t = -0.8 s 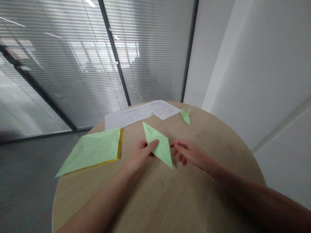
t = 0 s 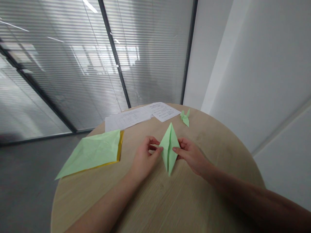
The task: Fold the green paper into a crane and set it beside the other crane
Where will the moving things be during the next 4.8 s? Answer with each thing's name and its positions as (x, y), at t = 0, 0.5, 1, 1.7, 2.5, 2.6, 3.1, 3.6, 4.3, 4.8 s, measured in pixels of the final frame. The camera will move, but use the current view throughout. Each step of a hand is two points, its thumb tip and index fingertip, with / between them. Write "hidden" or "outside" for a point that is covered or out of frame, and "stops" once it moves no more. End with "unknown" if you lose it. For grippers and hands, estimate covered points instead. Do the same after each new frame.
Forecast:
green origami paper: (169, 148) (167, 149) (168, 151) (169, 144) (171, 157) (171, 159) (168, 156) (164, 151) (168, 155) (166, 151)
left hand: (161, 148)/(158, 143) (160, 147)/(160, 144) (161, 148)/(162, 146) (158, 147)/(159, 145) (168, 152)/(164, 156) (168, 153)/(166, 155) (168, 152)/(168, 154) (163, 148)/(163, 151) (168, 151)/(169, 153) (166, 151)/(164, 144)
right hand: (171, 149)/(171, 145) (168, 154)/(167, 147) (166, 155)/(165, 150) unknown

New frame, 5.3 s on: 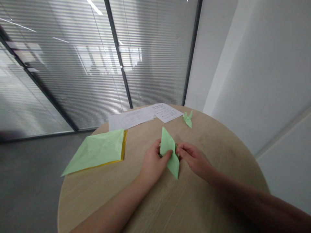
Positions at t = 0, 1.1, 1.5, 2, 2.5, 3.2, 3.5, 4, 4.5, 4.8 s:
left hand: (170, 151)/(169, 143) (169, 146)/(171, 151) (171, 149)/(173, 154) (168, 148)/(166, 145) (167, 149)/(163, 152) (172, 150)/(170, 151) (175, 152)/(168, 139) (171, 148)/(169, 149) (169, 149)/(165, 153) (170, 151)/(171, 151)
right hand: (175, 150)/(177, 156) (172, 157)/(172, 143) (172, 155)/(170, 149) (175, 147)/(178, 150) (173, 152)/(174, 148) (173, 151)/(172, 148) (173, 151)/(172, 149) (173, 151)/(170, 153) stops

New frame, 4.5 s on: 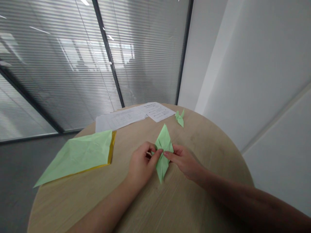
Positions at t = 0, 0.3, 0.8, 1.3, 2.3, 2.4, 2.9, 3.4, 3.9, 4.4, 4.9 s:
green origami paper: (163, 152) (165, 153) (162, 159) (167, 150) (167, 148) (167, 148) (165, 144) (162, 146) (161, 151) (160, 153) (162, 155)
left hand: (160, 150)/(155, 154) (160, 152)/(162, 152) (156, 145)/(151, 145) (164, 156)/(160, 163) (162, 154)/(166, 152) (162, 154)/(167, 152) (161, 153)/(163, 148) (156, 145)/(165, 148) (163, 151)/(164, 153) (162, 150)/(162, 153) (163, 151)/(164, 155)
right hand: (163, 153)/(161, 156) (164, 153)/(160, 154) (160, 161)/(163, 165) (166, 149)/(164, 151) (165, 150)/(164, 153) (165, 150)/(164, 153) (165, 150)/(162, 152) (167, 150)/(167, 149) (166, 151)/(169, 147) (165, 153)/(166, 152) (163, 155)/(166, 154)

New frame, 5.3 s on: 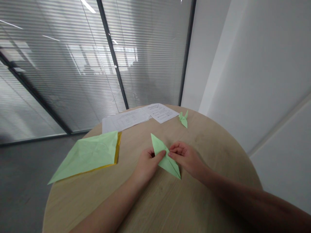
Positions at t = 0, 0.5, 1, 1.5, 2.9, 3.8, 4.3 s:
green origami paper: (165, 156) (166, 158) (167, 155) (168, 155) (166, 158) (172, 152) (176, 145)
left hand: (167, 151)/(167, 155) (168, 153)/(166, 150) (167, 151)/(165, 151) (165, 148)/(161, 151) (168, 154)/(165, 150) (167, 159)/(163, 168) (162, 162)/(161, 167)
right hand: (167, 155)/(170, 151) (165, 156)/(168, 158) (168, 151)/(170, 154) (167, 154)/(170, 158) (164, 158)/(168, 162) (170, 151)/(172, 156) (174, 145)/(179, 151)

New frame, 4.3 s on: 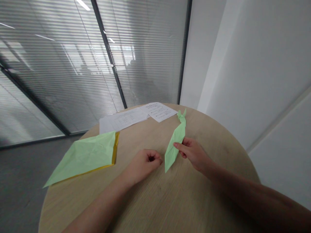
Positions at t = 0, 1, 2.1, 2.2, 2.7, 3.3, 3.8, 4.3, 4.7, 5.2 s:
green origami paper: (175, 144) (166, 167) (166, 174) (166, 174) (166, 176) (167, 166) (164, 154) stops
left hand: (161, 162)/(160, 167) (163, 151)/(162, 155) (172, 164)/(169, 162) (170, 163)/(168, 161) (170, 162)/(168, 164) (148, 138)/(151, 134) (162, 152)/(156, 151) (162, 153)/(158, 152) (167, 153)/(163, 151) (165, 153)/(166, 154)
right hand: (173, 145)/(178, 151) (164, 167)/(168, 169) (164, 172)/(167, 173) (164, 172)/(168, 173) (165, 173)/(168, 174) (164, 165)/(166, 167) (165, 153)/(166, 158) (164, 154)/(165, 151) (166, 154)/(171, 152) (166, 153)/(166, 153)

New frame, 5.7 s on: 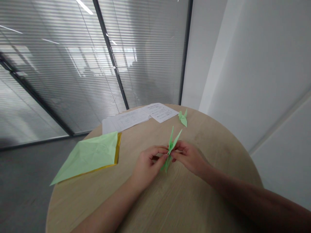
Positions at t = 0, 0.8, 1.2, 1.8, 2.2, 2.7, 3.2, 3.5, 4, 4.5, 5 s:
left hand: (167, 155)/(172, 155) (167, 156)/(171, 157) (166, 157)/(170, 157) (165, 156)/(169, 156) (165, 157)/(165, 155) (164, 154)/(166, 156) (166, 153)/(166, 154) (165, 152)/(163, 159) (165, 152)/(159, 151) (166, 152)/(166, 154) (168, 154)/(166, 152)
right hand: (169, 154)/(169, 152) (167, 160)/(164, 155) (168, 161)/(166, 154) (166, 162)/(166, 153) (166, 162)/(166, 154) (167, 160)/(166, 152) (167, 160)/(167, 155) (166, 159)/(167, 149) (165, 158)/(169, 156) (167, 153)/(171, 153) (169, 151)/(168, 155)

